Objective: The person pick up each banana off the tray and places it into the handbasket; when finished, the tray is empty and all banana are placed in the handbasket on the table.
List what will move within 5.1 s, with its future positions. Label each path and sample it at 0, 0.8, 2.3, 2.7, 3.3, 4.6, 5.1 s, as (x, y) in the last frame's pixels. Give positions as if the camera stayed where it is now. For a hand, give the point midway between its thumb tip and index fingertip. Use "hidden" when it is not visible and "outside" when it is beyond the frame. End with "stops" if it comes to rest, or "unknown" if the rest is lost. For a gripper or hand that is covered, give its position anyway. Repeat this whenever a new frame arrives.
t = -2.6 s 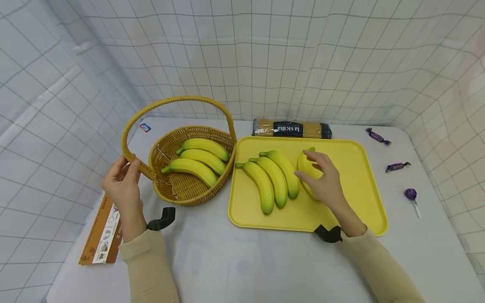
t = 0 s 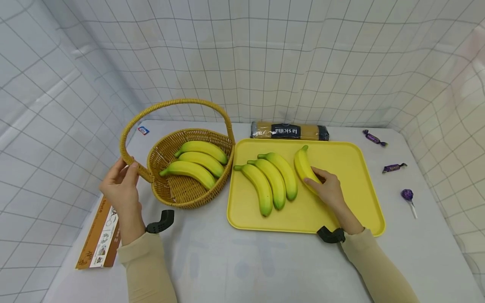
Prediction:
yellow banana: (304, 172) (305, 167) (181, 162) (167, 169) (169, 179) stops
right hand: (300, 173) (302, 170) (181, 166) (164, 172) (167, 183) (167, 179) (177, 178)

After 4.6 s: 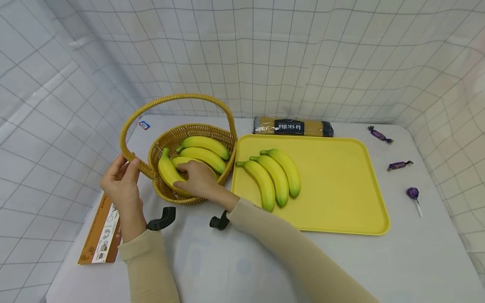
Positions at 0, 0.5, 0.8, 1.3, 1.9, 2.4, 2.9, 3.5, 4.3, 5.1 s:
right hand: (168, 176) (178, 175) (194, 178) (237, 166) (275, 154) (281, 152) (279, 156) (279, 158) (278, 159) (282, 159)

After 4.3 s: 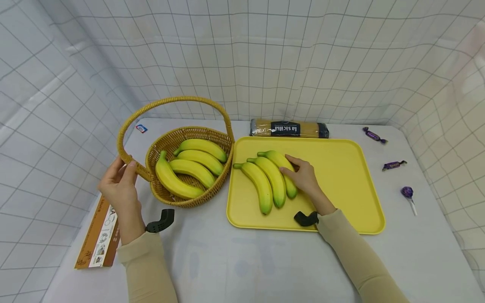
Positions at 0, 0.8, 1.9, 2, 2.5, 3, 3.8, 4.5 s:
yellow banana: (286, 168) (288, 166) (249, 153) (240, 152) (202, 143) (198, 136) (201, 140) (202, 140)
right hand: (275, 160) (279, 160) (241, 148) (231, 147) (193, 139) (190, 133) (194, 136) (195, 136)

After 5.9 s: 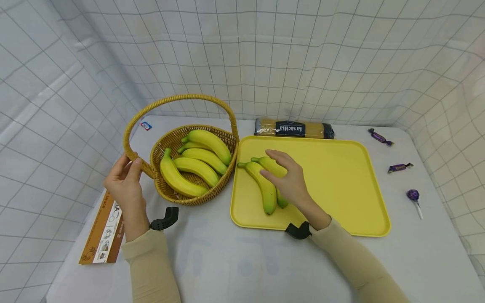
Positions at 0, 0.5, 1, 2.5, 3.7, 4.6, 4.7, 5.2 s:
yellow banana: (276, 171) (276, 171) (276, 171) (278, 175) (281, 170) (258, 161) (248, 157) (205, 142)
right hand: (255, 161) (270, 160) (270, 164) (267, 168) (273, 165) (249, 155) (239, 152) (195, 137)

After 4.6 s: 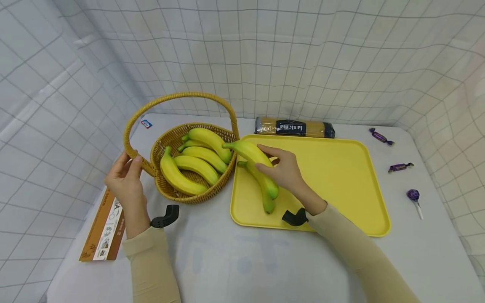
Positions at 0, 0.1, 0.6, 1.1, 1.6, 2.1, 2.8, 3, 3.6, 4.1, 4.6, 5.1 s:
yellow banana: (258, 160) (248, 156) (206, 141) (199, 145) (201, 146) (200, 145) (206, 149) stops
right hand: (249, 154) (239, 151) (196, 136) (188, 141) (191, 142) (191, 143) (197, 144) (205, 147) (243, 154) (259, 162) (255, 168) (254, 170)

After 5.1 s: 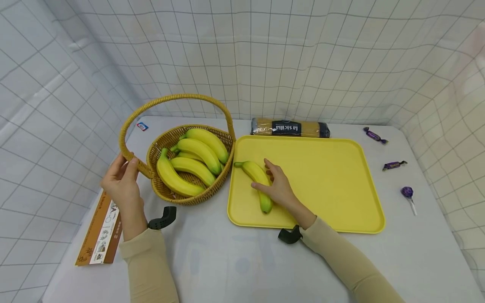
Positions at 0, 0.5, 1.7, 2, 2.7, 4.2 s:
yellow banana: (260, 180) (262, 179) (264, 176) (264, 174) (230, 155) (183, 155)
right hand: (250, 171) (251, 172) (254, 170) (255, 168) (222, 149) (176, 153)

